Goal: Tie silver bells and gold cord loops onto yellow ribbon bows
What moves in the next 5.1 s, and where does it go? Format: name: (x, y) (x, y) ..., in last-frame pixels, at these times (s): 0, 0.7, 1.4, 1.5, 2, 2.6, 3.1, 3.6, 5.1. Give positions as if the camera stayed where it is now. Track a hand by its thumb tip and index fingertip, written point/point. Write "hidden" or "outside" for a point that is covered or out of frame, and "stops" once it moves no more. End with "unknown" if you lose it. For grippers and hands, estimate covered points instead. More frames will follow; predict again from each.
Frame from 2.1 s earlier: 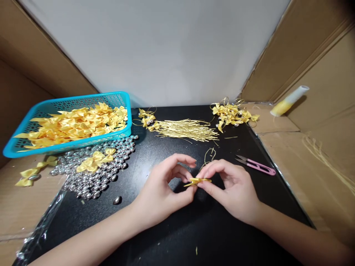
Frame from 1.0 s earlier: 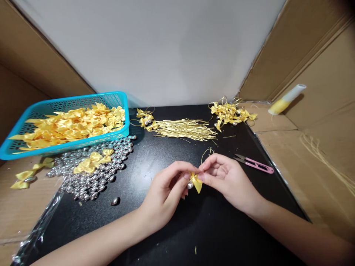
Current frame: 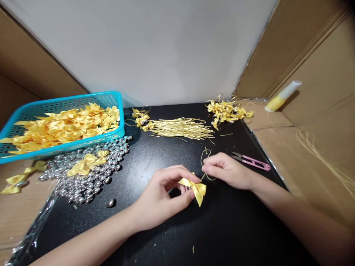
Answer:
yellow ribbon bow with silver bell: (195, 188) (197, 185) (204, 193) (207, 198) (204, 197) (205, 197) (202, 189) (202, 192) (194, 183)
thin gold cord: (206, 163) (208, 163) (207, 163) (206, 163) (203, 164) (206, 169) (207, 171) (207, 169) (206, 162)
left hand: (198, 193)/(201, 188) (200, 191)/(203, 183) (202, 188)/(203, 188) (206, 196)/(206, 198) (207, 198)/(211, 200) (206, 192)/(204, 202) (204, 196)/(203, 172) (205, 202)/(209, 191) (199, 188)/(203, 181)
right hand: (197, 174)/(219, 177) (204, 174)/(232, 168) (200, 193)/(233, 187) (199, 193)/(231, 189) (197, 192)/(229, 190) (199, 169)/(224, 169) (197, 165)/(221, 167) (195, 166)/(216, 172) (247, 162)/(250, 152)

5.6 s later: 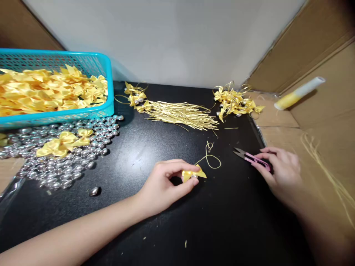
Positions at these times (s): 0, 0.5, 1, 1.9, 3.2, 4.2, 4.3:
yellow ribbon bow with silver bell: (194, 174) (193, 175) (193, 176) (188, 160) (185, 167) (183, 161) (182, 160)
left hand: (197, 181)/(202, 174) (198, 182)/(202, 173) (198, 183)/(202, 173) (189, 164)/(187, 167) (191, 164)/(184, 173) (184, 156)/(179, 166) (183, 155)/(179, 165)
right hand: (254, 161)/(255, 159) (256, 159)/(257, 154) (247, 174)/(245, 164) (193, 165)/(191, 167) (189, 172)/(189, 177) (189, 173)/(192, 180) (189, 173)/(193, 180)

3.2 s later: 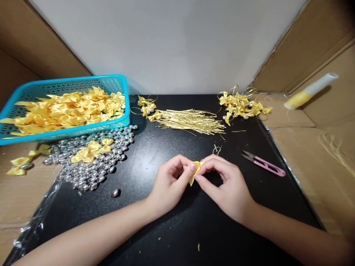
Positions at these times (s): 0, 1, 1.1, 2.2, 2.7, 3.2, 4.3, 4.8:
yellow ribbon bow with silver bell: (195, 169) (192, 164) (192, 164) (196, 168) (197, 167) (203, 172) (202, 183) (202, 179)
thin gold cord: (216, 150) (216, 150) (216, 150) (216, 150) (216, 150) (216, 150) (210, 154) (212, 156)
left hand: (200, 166)/(194, 175) (193, 159)/(189, 169) (192, 158)/(189, 168) (198, 162)/(192, 172) (199, 170)/(195, 171) (193, 177)/(201, 179) unknown
right hand: (198, 174)/(199, 179) (198, 175)/(201, 182) (199, 176)/(202, 182) (192, 182)/(202, 177) (198, 172)/(201, 172) (211, 172)/(205, 177) (208, 180)/(207, 186) (218, 178)/(231, 199)

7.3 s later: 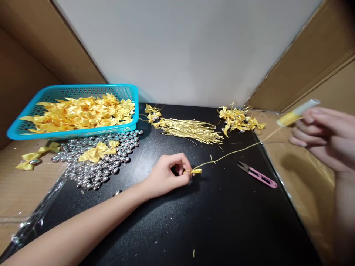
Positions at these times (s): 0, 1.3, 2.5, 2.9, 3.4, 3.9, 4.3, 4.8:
pink thread snips: (258, 175) (258, 175) (258, 175) (258, 175) (252, 166) (214, 176) stops
thin gold cord: (244, 149) (210, 156) stops
left hand: (189, 174)/(188, 176) (201, 177)/(202, 173) (201, 186)/(205, 181) (200, 183)/(206, 174) (201, 182)/(207, 171) stops
right hand: (306, 110)/(322, 130) (204, 173)/(208, 189) (202, 172)/(207, 188) (257, 176)/(260, 166) (252, 171)/(250, 167) (217, 180)/(217, 178) (216, 178)/(216, 178) (216, 179)/(216, 181)

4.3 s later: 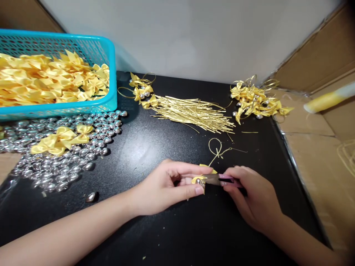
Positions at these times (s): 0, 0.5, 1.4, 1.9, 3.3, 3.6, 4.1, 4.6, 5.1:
pink thread snips: (225, 180) (225, 182) (242, 167) (229, 182) (232, 185) (229, 186) stops
left hand: (204, 192)/(214, 173) (206, 191)/(217, 174) (204, 193)/(208, 176) (207, 195)/(212, 175) (206, 194)/(211, 173) (207, 196)/(211, 174) (207, 196)/(212, 174) (206, 195)/(211, 173) (206, 201)/(215, 179)
right hand: (225, 182)/(224, 180) (225, 183)/(224, 183) (237, 169)/(235, 162) (227, 187)/(226, 174) (230, 187)/(228, 180) (227, 189)/(224, 180) (227, 187)/(224, 181) (228, 189)/(225, 179) (229, 190)/(227, 181)

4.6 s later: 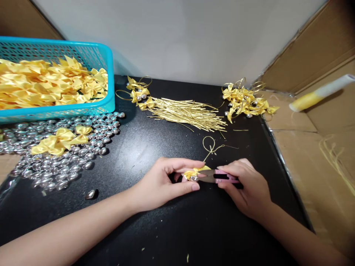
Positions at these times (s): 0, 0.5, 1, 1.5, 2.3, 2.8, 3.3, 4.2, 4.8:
yellow ribbon bow with silver bell: (195, 174) (194, 176) (195, 177) (195, 177) (194, 165) (205, 176) (206, 180) stops
pink thread snips: (219, 177) (220, 178) (219, 179) (222, 179) (228, 152) (236, 153) stops
left hand: (200, 187)/(205, 168) (199, 192)/(208, 173) (200, 192)/(208, 173) (200, 192)/(208, 173) (196, 175)/(199, 161) (206, 190)/(212, 174) (206, 187)/(211, 172) (203, 187)/(211, 171) (203, 187)/(211, 169)
right hand: (219, 180)/(217, 173) (220, 182)/(219, 174) (221, 184)/(220, 176) (223, 182)/(222, 177) (227, 154)/(227, 148) (206, 185)/(201, 191) (209, 185)/(211, 195) (211, 191)/(207, 191) (210, 191)/(215, 204)

